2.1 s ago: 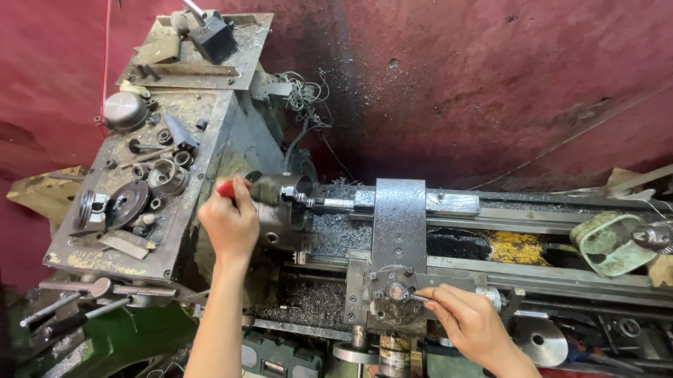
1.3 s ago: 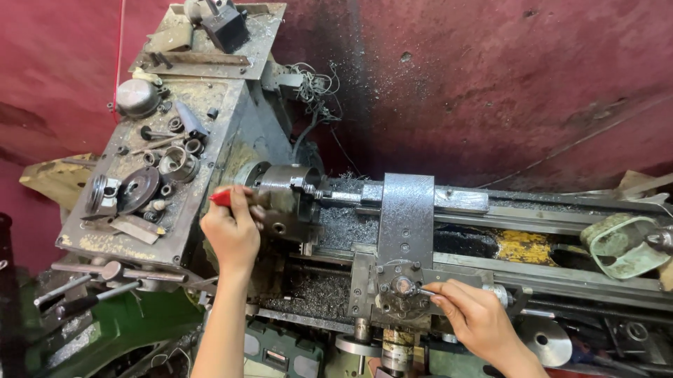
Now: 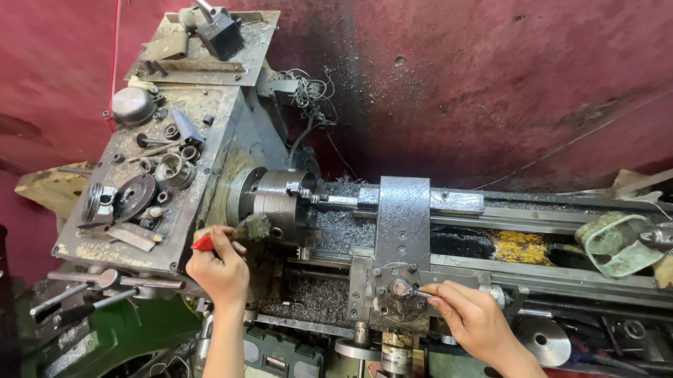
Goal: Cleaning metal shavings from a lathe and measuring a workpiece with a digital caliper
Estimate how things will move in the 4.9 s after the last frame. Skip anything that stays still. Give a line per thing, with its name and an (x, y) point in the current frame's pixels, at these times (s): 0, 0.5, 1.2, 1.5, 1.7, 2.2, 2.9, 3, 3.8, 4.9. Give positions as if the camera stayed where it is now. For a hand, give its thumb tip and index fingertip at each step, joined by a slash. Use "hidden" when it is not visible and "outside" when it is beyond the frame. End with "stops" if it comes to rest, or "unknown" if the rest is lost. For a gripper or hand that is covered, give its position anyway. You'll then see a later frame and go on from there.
wooden paintbrush with red tip: (231, 235) (253, 250) (271, 249) (244, 216) (261, 229) (282, 250) (338, 226) (343, 204) (383, 226) (365, 237)
left hand: (213, 230)/(228, 235) (242, 240)/(250, 243) (261, 239)/(268, 243) (232, 208)/(243, 213) (250, 222)/(259, 229) (280, 242)/(282, 233) (310, 213)/(307, 192) (285, 184)/(271, 181) (291, 188)/(282, 189) (304, 241)/(294, 236)
right hand: (434, 300)/(424, 292) (432, 300)/(423, 292) (432, 300)/(422, 292) (431, 301)/(423, 292) (432, 302)/(423, 293) (424, 304)/(425, 265) (331, 237)/(333, 238) (335, 215)/(339, 219) (375, 232)/(377, 235) (362, 250)/(362, 237)

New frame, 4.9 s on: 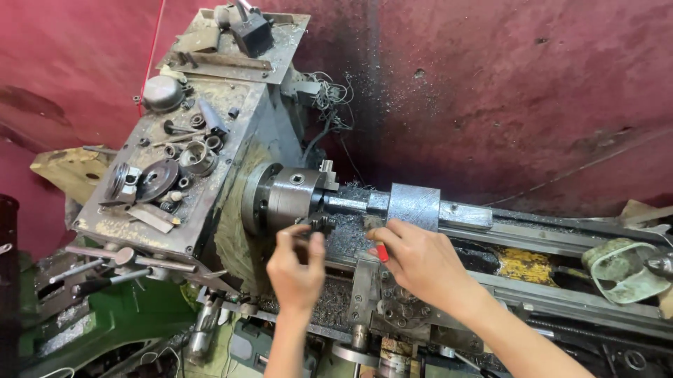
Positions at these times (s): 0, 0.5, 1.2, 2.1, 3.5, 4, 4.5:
wooden paintbrush with red tip: (377, 237) (362, 255) (340, 237) (303, 153) (301, 148) (307, 149) (301, 156)
left hand: (317, 235)/(308, 231) (367, 257)/(350, 268) (343, 240)/(333, 251) (306, 228)/(301, 219) stops
right hand: (374, 250)/(375, 237) (378, 255)/(375, 253) (345, 244)/(342, 227) (296, 147)/(300, 158) (299, 147)/(294, 153) (302, 148)/(297, 155) (302, 156)/(297, 159)

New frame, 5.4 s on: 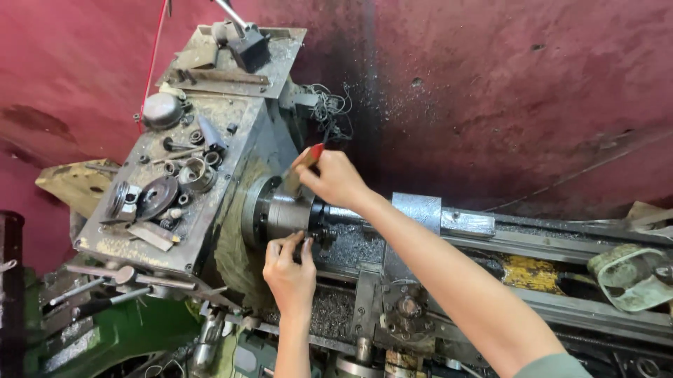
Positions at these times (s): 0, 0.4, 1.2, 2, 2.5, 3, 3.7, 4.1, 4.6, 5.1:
wooden paintbrush with red tip: (301, 169) (304, 170) (300, 172) (315, 165) (332, 169) (331, 154) (333, 166) (325, 213) (323, 204) (346, 199)
left hand: (306, 241)/(301, 233) (309, 243)/(302, 237) (310, 241)/(303, 234) (310, 240)/(302, 233) (310, 241)/(303, 235) (310, 242)/(303, 236) (308, 241)/(275, 226) (310, 293)/(283, 275) (315, 342)/(308, 334) (311, 350)/(306, 340)
right hand: (301, 168)/(293, 172) (298, 167)/(306, 171) (290, 174)/(301, 175) (309, 167)/(308, 166) (330, 168)/(333, 169) (323, 153)/(333, 160) (325, 172)/(323, 166) (320, 222)/(327, 220) (315, 209)/(316, 208) (344, 203)/(344, 202)

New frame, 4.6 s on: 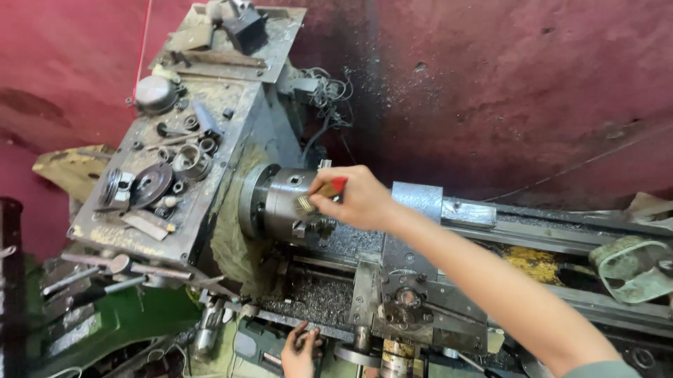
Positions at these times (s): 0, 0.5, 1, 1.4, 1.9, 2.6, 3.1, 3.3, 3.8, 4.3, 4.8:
wooden paintbrush with red tip: (321, 194) (345, 189) (338, 189) (301, 199) (343, 181) (312, 261) (323, 270) (294, 271) (246, 241) (258, 250) (277, 270)
left hand: (312, 330)/(305, 322) (308, 337)/(303, 327) (314, 335)/(309, 324) (317, 333)/(314, 324) (316, 337)/(311, 327) (310, 302)/(292, 272) (318, 277)/(315, 279) (279, 275)/(275, 276) (228, 250)/(217, 254) (246, 245)/(248, 246) (268, 265)/(275, 266)
right hand: (312, 199)/(313, 198) (343, 192)/(343, 191) (340, 184)/(340, 191) (295, 195)/(309, 209) (337, 174)/(347, 179) (304, 282)/(325, 259) (328, 265)/(342, 265) (382, 265)/(386, 239) (519, 294)/(521, 287) (534, 304)/(523, 305) (532, 302)/(513, 303)

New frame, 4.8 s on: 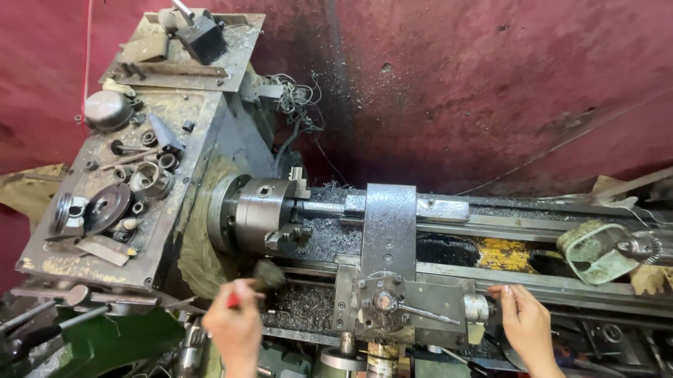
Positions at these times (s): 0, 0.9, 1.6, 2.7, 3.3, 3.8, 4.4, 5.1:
wooden paintbrush with red tip: (252, 287) (235, 274) (234, 268) (349, 211) (316, 210) (307, 218) (318, 213) (326, 214)
left hand: (242, 282)/(250, 282) (226, 280)/(234, 290) (222, 272)/(231, 275) (295, 242)/(269, 226) (277, 243)/(268, 238) stops
right hand: (507, 290)/(490, 293) (489, 292)/(484, 289) (491, 296)/(485, 285) (341, 217)/(343, 215) (311, 218)/(304, 206) (307, 220)/(300, 212) (328, 210)/(322, 210) (341, 212)/(338, 214)

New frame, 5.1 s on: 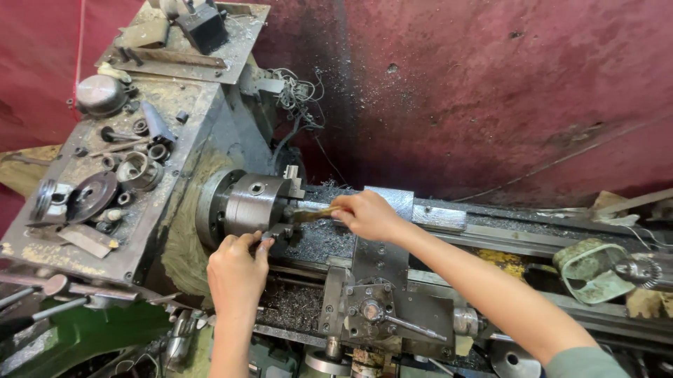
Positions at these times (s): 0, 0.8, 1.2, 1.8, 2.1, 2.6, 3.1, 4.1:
wooden paintbrush with red tip: (320, 213) (320, 209) (293, 215) (311, 211) (327, 213) (339, 214) (336, 218) (327, 219)
right hand: (335, 212)/(333, 214) (333, 207)/(330, 207) (295, 220)/(294, 214) (311, 211)/(312, 211) (335, 209)/(338, 211) (347, 213)/(360, 214) (345, 216)/(357, 222) (337, 215)/(338, 221)

